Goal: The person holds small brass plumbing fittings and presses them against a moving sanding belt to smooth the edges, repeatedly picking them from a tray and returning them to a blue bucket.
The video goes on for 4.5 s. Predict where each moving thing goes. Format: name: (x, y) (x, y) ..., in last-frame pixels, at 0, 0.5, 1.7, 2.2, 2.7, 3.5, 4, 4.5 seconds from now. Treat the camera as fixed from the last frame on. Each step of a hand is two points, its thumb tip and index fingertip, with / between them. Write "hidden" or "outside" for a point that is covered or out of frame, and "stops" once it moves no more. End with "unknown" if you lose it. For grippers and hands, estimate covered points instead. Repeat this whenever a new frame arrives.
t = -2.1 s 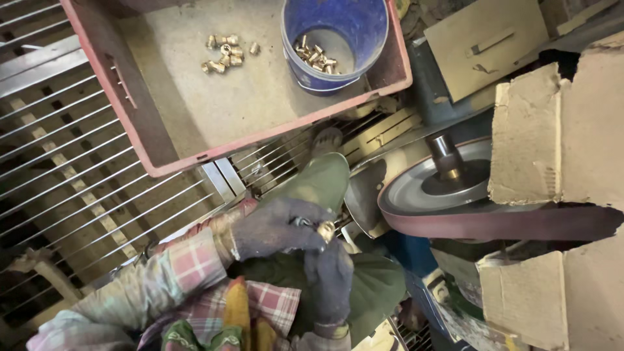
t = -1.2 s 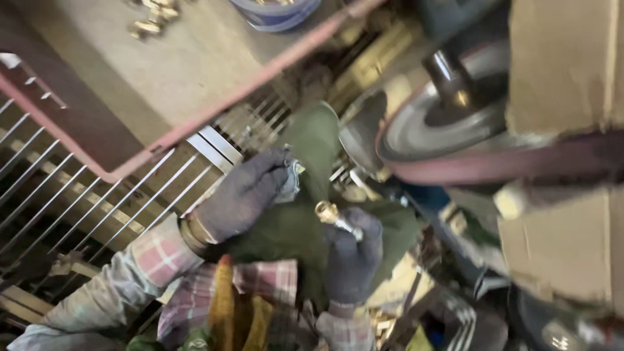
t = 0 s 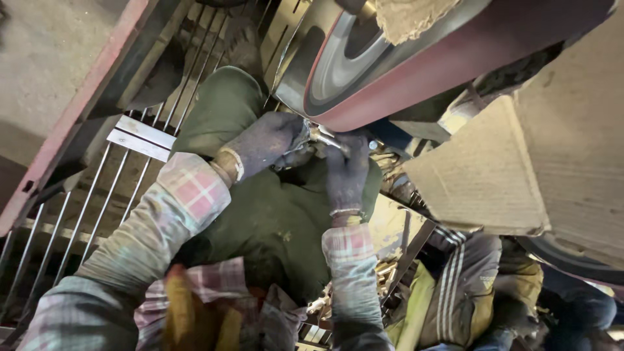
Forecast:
left hand: (301, 129)/(311, 144) (300, 126)/(304, 141) (297, 125)/(312, 130) (313, 143)/(304, 127) (294, 130)/(312, 137) (298, 116)/(305, 127) (297, 125)/(308, 129) (296, 119)/(307, 128)
right hand: (330, 147)/(338, 140) (326, 141)/(335, 124) (331, 143)/(333, 138) (329, 143)/(336, 126) (327, 151)/(342, 140) (337, 131)/(337, 126) (328, 150)/(338, 146) (329, 139)/(343, 132)

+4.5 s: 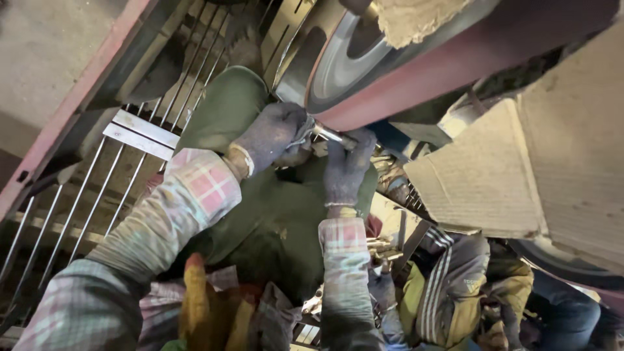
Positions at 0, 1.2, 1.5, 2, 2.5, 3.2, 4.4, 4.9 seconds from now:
steel holding rod: (337, 137) (318, 166) (321, 187) (333, 171) (330, 140) (286, 183) (269, 187) (289, 197)
small gray cloth pad: (303, 133) (299, 157) (293, 176) (301, 160) (305, 139) hidden (212, 175) (258, 185)
small brass fitting: (318, 128) (309, 159) (310, 170) (317, 158) (318, 134) outside hidden hidden
small brass fitting: hidden hidden hidden hidden hidden hidden (247, 183) (282, 186)
left hand: (302, 117)/(312, 126) (301, 143)/(302, 153) (295, 154)/(307, 163) (305, 146)/(306, 160) (312, 133)/(311, 142) outside (229, 183)/(238, 183) (222, 147)/(203, 133)
right hand: (333, 138)/(347, 131) (322, 171)/(326, 161) (324, 195)/(327, 187) (326, 178)/(339, 164) (340, 145)/(339, 132) (283, 196)/(281, 191) (263, 189)/(259, 179) (289, 202)/(281, 192)

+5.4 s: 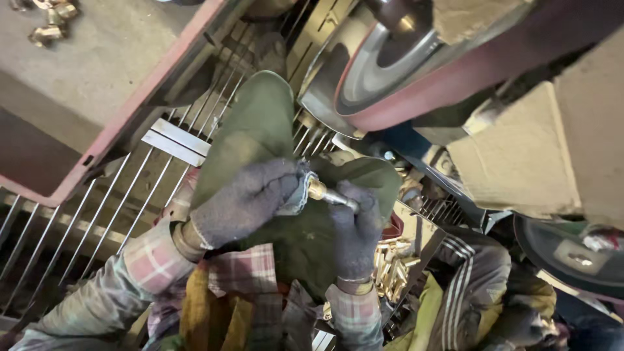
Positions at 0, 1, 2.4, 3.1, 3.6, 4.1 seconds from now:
steel holding rod: (340, 199) (334, 134) (343, 144) (339, 144) (341, 144) (330, 136)
small gray cloth pad: (296, 193) (312, 135) (305, 142) (309, 141) (305, 134) (306, 134)
small brass fitting: (317, 189) (323, 130) (322, 135) (324, 137) (321, 132) (320, 131)
left hand: (288, 185)/(310, 174) (308, 126)/(310, 128) (306, 132)/(315, 142) (317, 138)/(316, 132) (307, 120)/(312, 128) (309, 116)/(312, 132)
right hand: (340, 206)/(344, 193) (347, 143)/(341, 123) (341, 144)/(345, 132) (341, 140)/(348, 124) (337, 147)/(351, 138) (341, 139)/(350, 129)

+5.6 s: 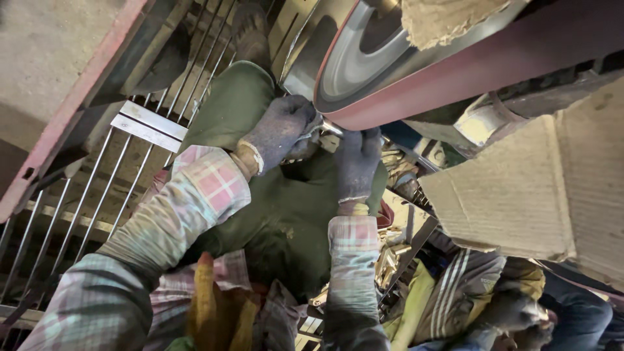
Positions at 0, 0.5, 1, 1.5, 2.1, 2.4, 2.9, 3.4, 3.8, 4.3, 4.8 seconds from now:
steel holding rod: (334, 130) (316, 158) (300, 167) (292, 166) (292, 171) (297, 188) (342, 199) (350, 167) (341, 129) (341, 126) (346, 132)
small gray cloth pad: (311, 127) hidden hidden hidden (195, 139) (268, 198) (249, 158) (309, 157) (314, 129) (317, 126) (318, 127)
small brass fitting: (325, 124) (247, 30) outside hidden hidden hidden hidden hidden hidden hidden hidden
small brass fitting: hidden outside hidden hidden (176, 104) (283, 182) (319, 179) (332, 158) (334, 124) (335, 121) (335, 127)
left hand: (311, 108)/(316, 124) (304, 145)/(293, 140) outside (14, 11)/(9, 8) (192, 116)/(201, 97) (276, 192)/(292, 178) (249, 160)/(250, 139) (310, 147)/(319, 158) (319, 117)/(324, 129) (321, 113)/(328, 126) (317, 118)/(325, 129)
right hand: (354, 126)/(357, 118) (308, 168)/(314, 153) (295, 177)/(296, 161) (289, 178)/(289, 164) (291, 176)/(289, 177) (297, 198)/(296, 198) (326, 209)/(341, 190) (351, 171)/(357, 164) (351, 131)/(353, 123) (353, 124)/(354, 117) (356, 142)/(361, 136)

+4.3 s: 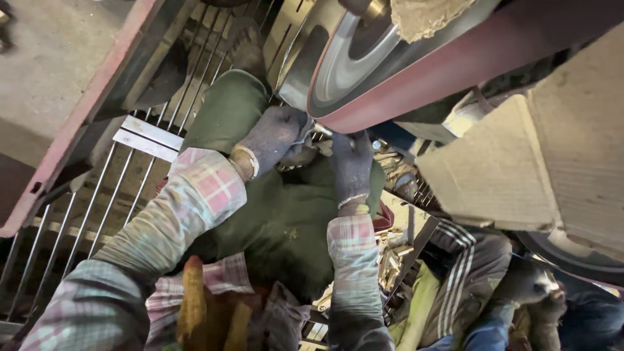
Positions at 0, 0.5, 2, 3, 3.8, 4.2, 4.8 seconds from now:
steel holding rod: (328, 133) (331, 138) (334, 141) (324, 141) (324, 139) (324, 140) (299, 163)
left hand: (306, 121)/(313, 133) (301, 126)/(310, 136) (302, 118)/(308, 130) (297, 124)/(302, 138) (299, 120)/(307, 132) (297, 117)/(305, 134) outside
right hand: (339, 130)/(340, 124) (342, 147)/(346, 141) (331, 148)/(344, 140) (331, 146)/(333, 137) (336, 138)/(349, 124) (348, 133)/(343, 128) (293, 177)/(295, 159)

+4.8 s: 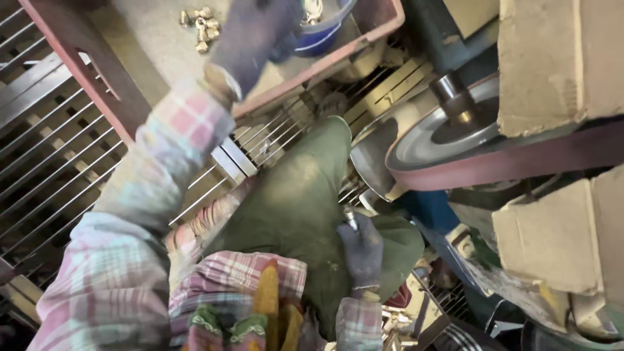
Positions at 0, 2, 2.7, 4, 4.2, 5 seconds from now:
steel holding rod: (351, 219) (337, 262) (377, 270) (396, 220) (395, 222) (390, 215)
small gray cloth pad: hidden hidden (365, 264) (371, 207) (369, 209) (365, 204)
small brass fitting: (202, 47) (318, 243) (376, 263) (387, 209) stops
right hand: (342, 229)/(349, 214) (328, 276)/(341, 260) (373, 276)/(386, 264) (394, 220)/(402, 208) (391, 222)/(402, 213) (392, 219)/(395, 215)

